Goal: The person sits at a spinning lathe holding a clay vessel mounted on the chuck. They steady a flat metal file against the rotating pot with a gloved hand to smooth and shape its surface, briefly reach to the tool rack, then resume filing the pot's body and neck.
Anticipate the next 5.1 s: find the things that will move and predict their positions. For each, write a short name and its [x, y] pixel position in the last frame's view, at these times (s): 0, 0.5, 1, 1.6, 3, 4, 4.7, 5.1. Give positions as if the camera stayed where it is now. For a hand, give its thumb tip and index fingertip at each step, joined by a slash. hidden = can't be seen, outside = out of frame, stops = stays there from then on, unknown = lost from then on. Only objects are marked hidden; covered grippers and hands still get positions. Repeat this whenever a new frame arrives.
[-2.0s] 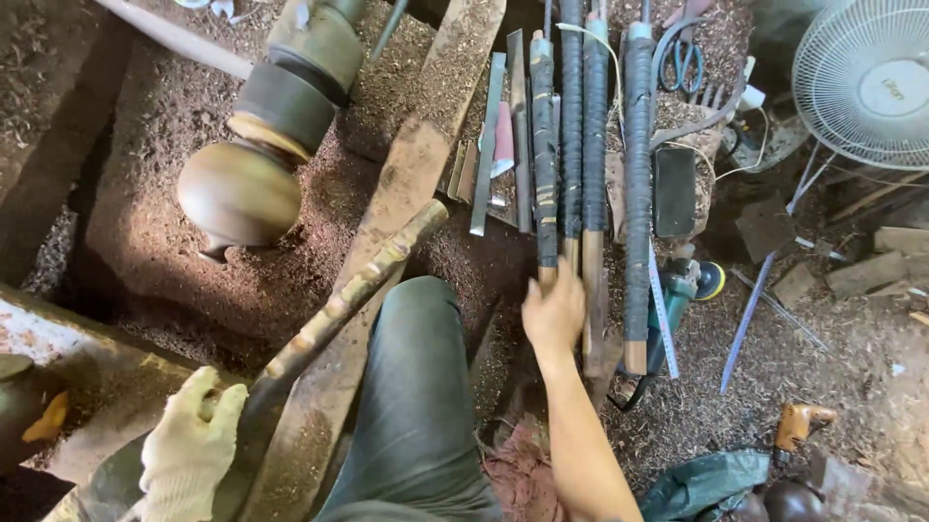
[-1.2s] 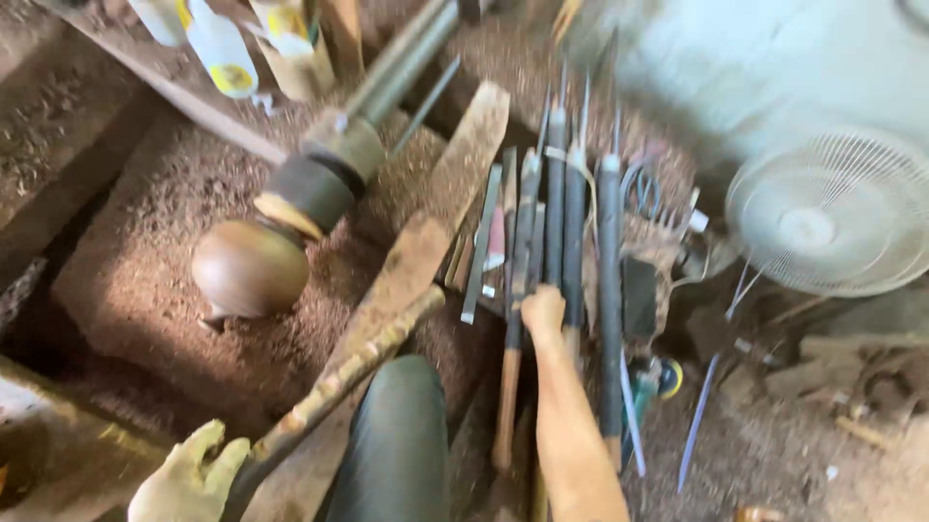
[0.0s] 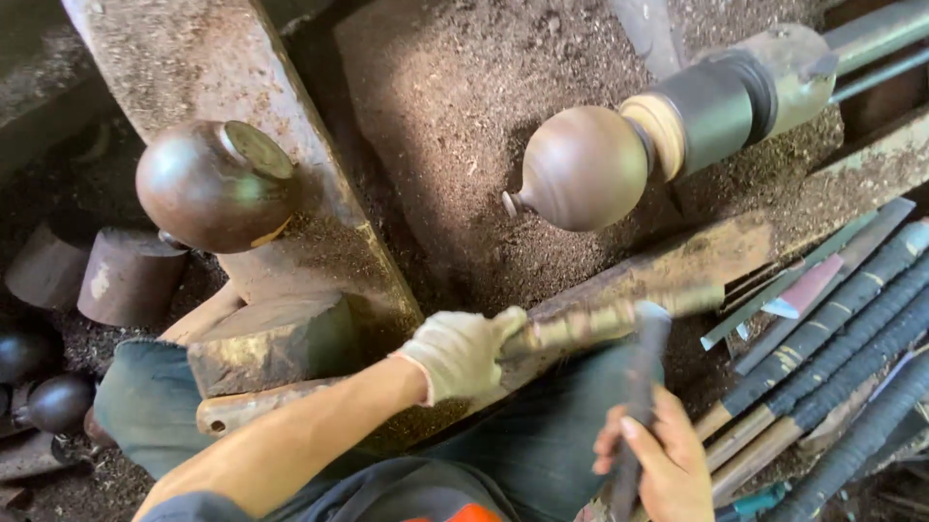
short narrow steel chisel: [639, 413] [552, 334] [536, 317] [531, 315] [532, 320] [529, 316] [531, 317] [576, 286]
wooden tool rest pole with holes: [472, 355] [480, 336] [475, 316] stops
left hand: [495, 369]/[519, 318] [556, 247]/[557, 263] [552, 224]/[553, 242] [545, 221]/[542, 236] [546, 213]/[542, 232] [543, 212]/[540, 230] [550, 221]/[544, 233] [554, 229]/[554, 242]
right hand: [632, 421]/[644, 376] [547, 357]/[563, 309] [526, 348]/[545, 307] [523, 345]/[543, 311] [523, 346]/[546, 309] [528, 344]/[542, 304] [528, 339]/[541, 301] [591, 344]/[595, 303]

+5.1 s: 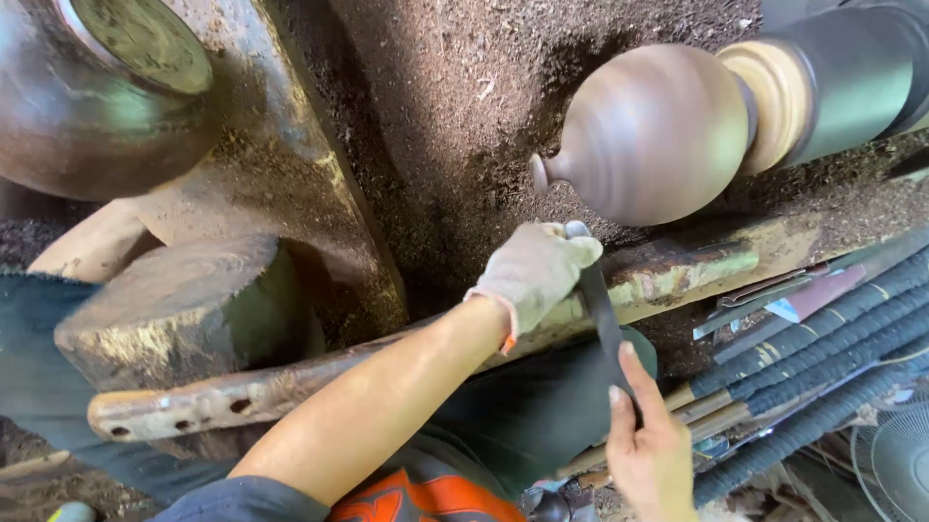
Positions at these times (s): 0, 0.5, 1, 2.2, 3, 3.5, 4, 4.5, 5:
short narrow steel chisel: [604, 322] [588, 290] [585, 286] [587, 284] [582, 282] [583, 283] [583, 284] [582, 284] [558, 325]
left hand: [595, 244]/[587, 257] [573, 207]/[578, 208] [573, 208]/[578, 212] [576, 205]/[580, 216] [571, 203]/[577, 211] [574, 203]/[578, 215] [577, 206]/[579, 223] [572, 204]/[577, 214] [580, 225]/[582, 221]
right hand: [605, 395]/[621, 345] [619, 357]/[622, 311] [616, 352]/[618, 308] [609, 345]/[619, 304] [607, 344]/[613, 303] [607, 345]/[614, 304] [603, 348]/[612, 306] [601, 347]/[611, 306] [561, 396]/[579, 336]

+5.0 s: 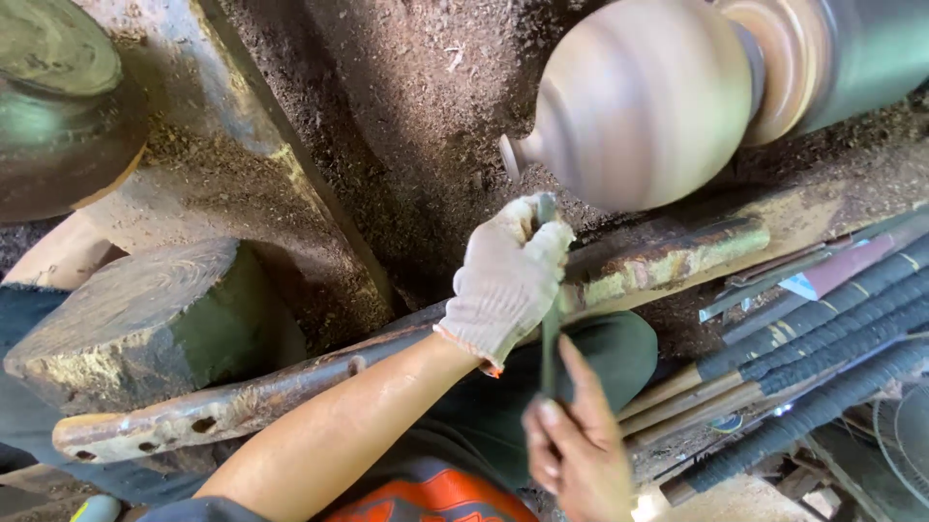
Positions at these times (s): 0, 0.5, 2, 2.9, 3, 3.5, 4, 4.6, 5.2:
short narrow steel chisel: [550, 326] [533, 338] [550, 362] [795, 325] stops
long flat metal file: [791, 271] [791, 271] [791, 271] [826, 297] [833, 289] [724, 409] [508, 380] [488, 361] [497, 363]
wooden tool rest pole with holes: [433, 334] [433, 334] [433, 334] [433, 334] [433, 334] [476, 317] [427, 345] [411, 339] [411, 339]
pink and blue sandpaper piece: [835, 270] [835, 270] [835, 270] [835, 270] [835, 270] [705, 420] [623, 374] [338, 216] [338, 216]
left hand: [562, 225]/[565, 219] [560, 208]/[556, 220] [655, 241]/[630, 217] [628, 219]/[641, 151] [644, 238]/[661, 171] [592, 355]/[567, 324] [565, 277]/[555, 283] [552, 235]/[547, 247] [547, 226]/[544, 220]
right hand: [548, 409]/[569, 341] [519, 386]/[537, 323] [571, 453]/[603, 389] [813, 384]/[878, 387] [803, 379]/[881, 373] outside/[686, 511] [469, 512]/[508, 428] [445, 453]/[487, 388] [470, 456]/[494, 395]

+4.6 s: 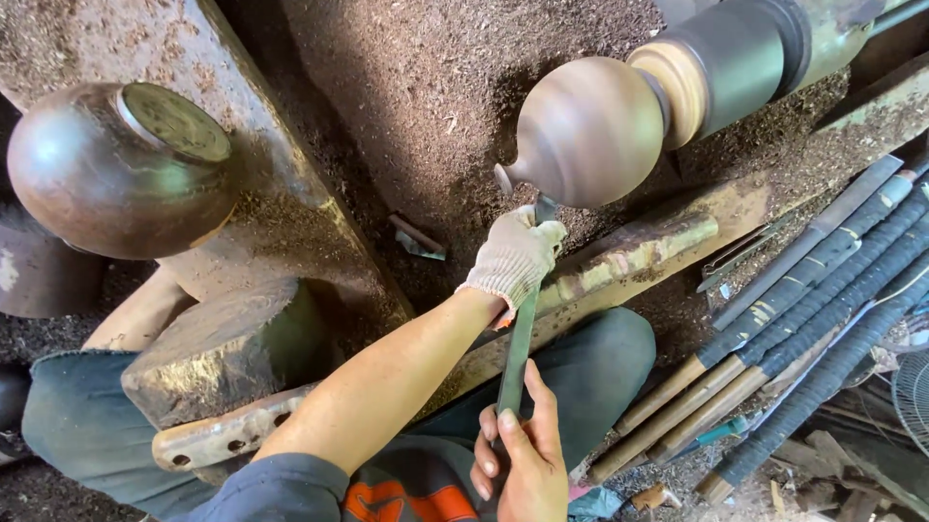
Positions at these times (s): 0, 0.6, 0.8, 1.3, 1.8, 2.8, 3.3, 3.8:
long flat metal file: [518, 348] [527, 344] [530, 341] [527, 335] [522, 336] [598, 372] [860, 394] [888, 334]
pink and blue sandpaper piece: [417, 238] [417, 238] [417, 238] [417, 238] [417, 238] [456, 248] [464, 250] [699, 281]
left hand: [562, 225]/[560, 235] [559, 217]/[555, 213] [561, 216]/[552, 207] [558, 216]/[550, 208] [570, 220]/[574, 226] [540, 228]/[521, 237] [454, 226]/[446, 230] [711, 388]/[707, 364]
right hand: [505, 413]/[529, 360] [525, 416]/[535, 365] [528, 414]/[537, 362] [520, 411]/[529, 360] [506, 403]/[529, 357] [565, 460]/[603, 412] [748, 418]/[765, 399] [780, 369]/[791, 359]

